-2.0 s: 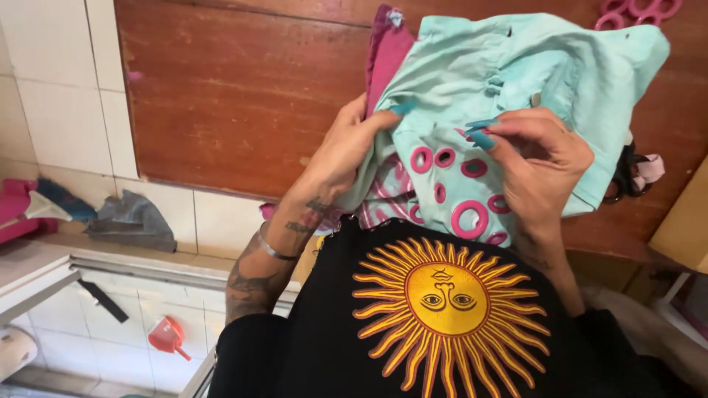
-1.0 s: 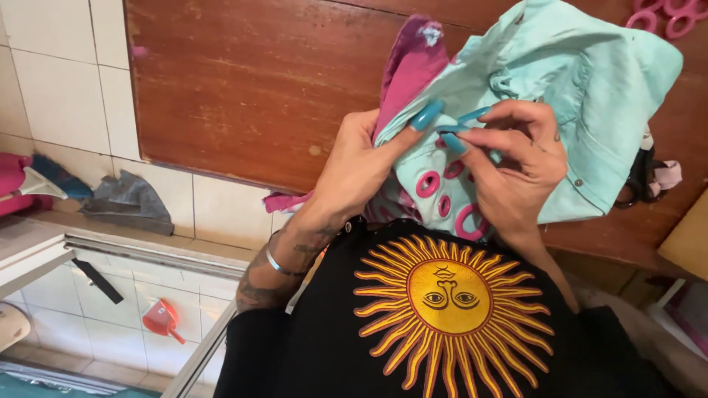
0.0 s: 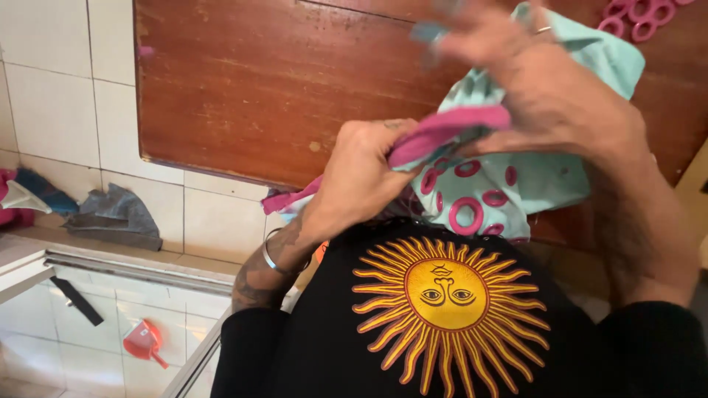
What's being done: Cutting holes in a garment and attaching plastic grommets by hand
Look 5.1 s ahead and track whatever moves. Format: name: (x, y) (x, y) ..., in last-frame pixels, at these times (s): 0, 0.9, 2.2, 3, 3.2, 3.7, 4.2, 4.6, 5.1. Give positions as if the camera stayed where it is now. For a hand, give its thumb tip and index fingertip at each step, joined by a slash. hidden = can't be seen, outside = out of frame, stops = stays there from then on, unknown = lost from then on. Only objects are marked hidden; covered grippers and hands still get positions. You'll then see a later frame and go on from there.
mint green and pink garment: (514, 149) (514, 166) (509, 188) (517, 194) (509, 196) (505, 189) (513, 177) (510, 181) (489, 199)
pink plastic grommet: hidden hidden (458, 231) (466, 226) (461, 232) (465, 217) (470, 205) (466, 215) (460, 227)
left hand: (425, 152)/(440, 137) (446, 247)/(442, 245) (446, 230)/(440, 225) (421, 264)/(426, 251) (426, 304)/(430, 282) (434, 307)/(446, 286) (446, 234)/(452, 207) (437, 217)/(440, 199) (438, 260)/(441, 239)
right hand: (455, 153)/(444, 56) (503, 201)/(498, 195) (516, 229)/(510, 226) (506, 243)/(526, 228) (529, 246)/(528, 240) (496, 201)/(503, 200) (539, 206)/(517, 202) (471, 232)/(502, 197) (495, 272)/(505, 236)

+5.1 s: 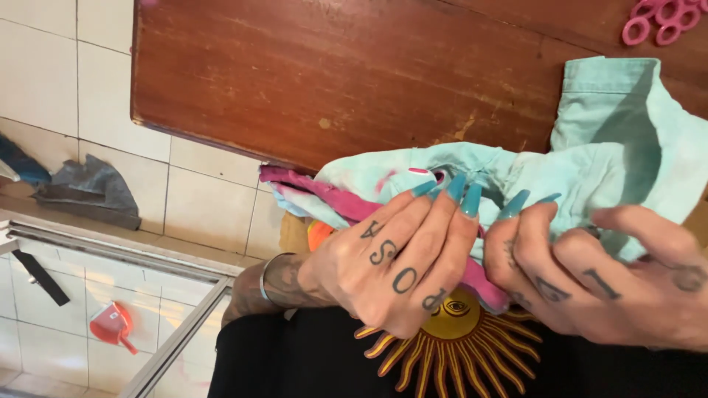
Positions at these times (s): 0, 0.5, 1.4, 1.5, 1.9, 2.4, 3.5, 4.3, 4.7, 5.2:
mint green and pink garment: (520, 182) (522, 184) (538, 173) (536, 184) (538, 186) (538, 195) (554, 177) (565, 149) (563, 107) (536, 75)
pink plastic grommet: (488, 210) (480, 221) (491, 202) (493, 199) (495, 205) (515, 212) (496, 191) (499, 147) (487, 72) (479, 55)
white plastic washer ring: outside outside outside outside outside outside outside outside outside (518, 15)
left hand: (468, 241)/(470, 220) (480, 213)/(474, 203) (493, 208)/(480, 192) (487, 189)/(475, 182) (486, 200)/(481, 181) (499, 222)/(500, 189) (498, 181)/(462, 206) (481, 144)/(471, 143) (474, 75)/(459, 81) (455, 54)/(451, 70)
right hand: (515, 261)/(527, 225) (500, 282)/(523, 238) (520, 270)/(517, 233) (532, 288)/(518, 248) (550, 299)/(501, 254) (533, 189)/(525, 192) (514, 242)/(511, 238) (524, 252)/(543, 217) outside outside

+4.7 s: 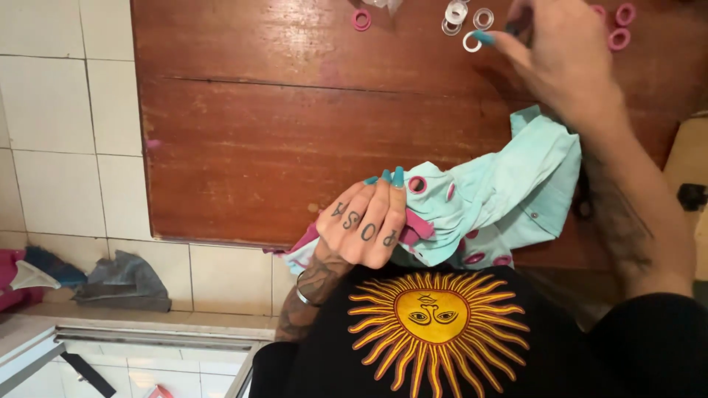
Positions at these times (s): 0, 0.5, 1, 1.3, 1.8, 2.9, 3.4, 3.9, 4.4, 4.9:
mint green and pink garment: (481, 205) (455, 183) (440, 226) (446, 231) (490, 238) (575, 326) (545, 311) (528, 281) (523, 301) (515, 285)
pink plastic grommet: (417, 185) (408, 172) hidden hidden hidden (560, 272) (528, 279) (514, 266) (509, 272) (509, 247)
white plastic washer ring: (472, 42) (447, 103) (411, 190) (411, 197) hidden (560, 283) (529, 289) (515, 277) (513, 284) (511, 258)
left hand: (405, 194)/(399, 190) (388, 179)/(392, 182) (390, 204)/(394, 202) (390, 217)/(397, 212) (414, 224)/(417, 207) (547, 323)/(529, 263) (532, 329)/(519, 275) (522, 312)/(496, 272) (507, 315)/(487, 275) (497, 268)/(491, 250)
right hand: (488, 34)/(515, 27) (470, 45)/(492, 45) (424, 190)/(425, 190) (429, 224)/(429, 213) (457, 232)/(445, 226) (568, 274)/(561, 254) (559, 257)/(538, 246) (544, 250)/(530, 246) (527, 252)/(511, 237) (530, 225)/(522, 230)

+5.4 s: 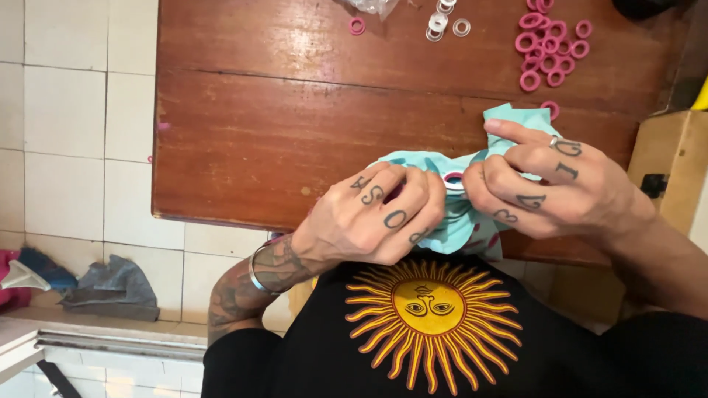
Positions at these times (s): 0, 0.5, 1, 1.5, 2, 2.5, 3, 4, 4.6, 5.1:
mint green and pink garment: (465, 210) (452, 221) (447, 220) (432, 220) (441, 214) (453, 182) (459, 179) (436, 202) (449, 170) (439, 176)
pink plastic grommet: (454, 177) (440, 177) hidden hidden hidden (443, 167) (437, 166) hidden (415, 144) (409, 143)
white plastic washer ring: (454, 185) (441, 188) (441, 201) (438, 197) (434, 193) (446, 171) (437, 164) (421, 167) (416, 143) (410, 142)
left hand: (425, 193)/(436, 179) (424, 188)/(425, 181) (412, 202)/(426, 190) (418, 205)/(422, 182) (405, 192)/(416, 183) (441, 177)/(425, 171) (420, 167)/(426, 164) (411, 164)/(420, 173) (408, 132)/(413, 145) (401, 131)/(406, 143)
right hand: (488, 170)/(483, 171) (471, 175)/(468, 172) (468, 178)/(449, 175) (452, 174)/(446, 194) (455, 180)/(453, 187) (464, 170)/(461, 190) (449, 163)/(446, 187) (428, 167)/(422, 180) (414, 220)/(407, 217) (394, 230)/(407, 213)

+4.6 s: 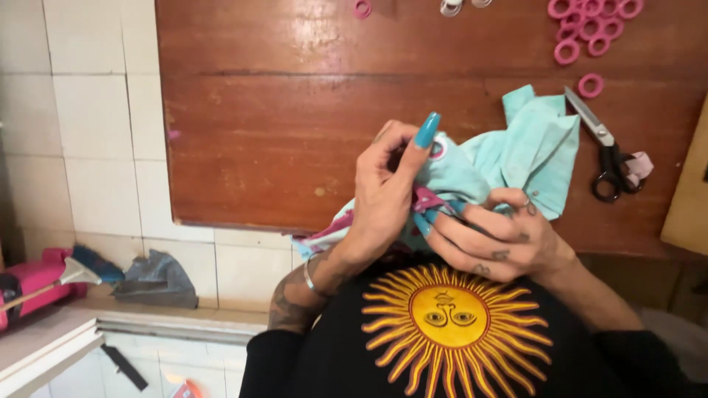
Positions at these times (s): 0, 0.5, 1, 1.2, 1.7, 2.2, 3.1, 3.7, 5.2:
mint green and pink garment: (476, 177) (465, 180) (461, 176) (451, 184) (452, 194) (447, 197) (450, 211) stops
pink plastic grommet: (436, 149) (428, 146) (426, 141) (434, 146) (437, 154) (439, 162) (439, 173) (437, 176) (440, 180)
white plastic washer ring: (437, 148) (430, 144) (426, 140) (435, 143) (442, 151) (439, 152) (440, 169) (438, 173) (442, 176)
left hand: (427, 136)/(433, 150) (419, 133)/(426, 146) (418, 129)/(424, 142) (422, 136)/(428, 145) (430, 148)/(435, 162) (423, 144)/(440, 161) (420, 154)/(431, 177) (418, 163)/(430, 178) (420, 166)/(432, 185)
right hand: (437, 232)/(430, 229) (416, 238)/(430, 218) (419, 229)/(423, 222) (451, 171)/(477, 147) (451, 152)/(447, 154) (453, 149)/(445, 163) (453, 192)/(450, 167) (446, 196)/(446, 171) (459, 180)/(445, 168)

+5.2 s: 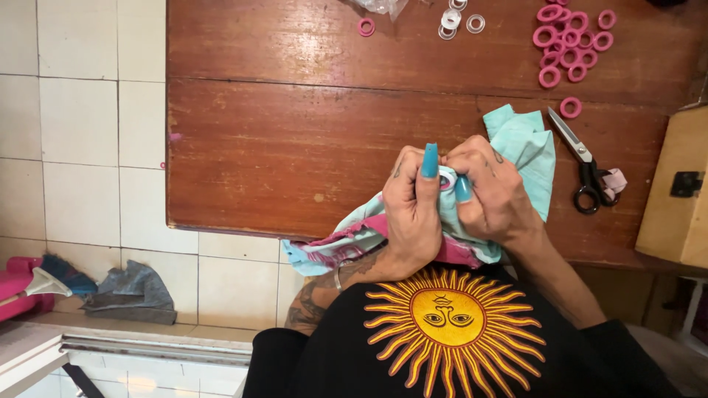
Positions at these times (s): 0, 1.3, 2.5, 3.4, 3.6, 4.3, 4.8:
mint green and pink garment: (454, 216) (458, 214) (461, 223) (462, 224) (459, 209) (454, 223) (455, 230)
pink plastic grommet: (445, 181) (456, 181) (457, 187) (462, 195) (449, 163) (439, 179) (446, 207)
white plastic washer ring: (446, 178) (457, 174) (455, 185) (461, 193) (449, 160) (438, 181) (443, 211)
left hand: (429, 164)/(438, 186) (446, 152)/(447, 185) (456, 199)/(450, 200) (462, 206)/(458, 205) (453, 178)/(447, 184) (437, 185)/(436, 192) (440, 227)/(435, 189)
right hand: (461, 184)/(447, 173) (468, 154)/(464, 180) (462, 168)/(463, 182) (462, 165)/(486, 190) (479, 135)/(468, 155) (445, 198)/(458, 168) (456, 231)/(464, 198)

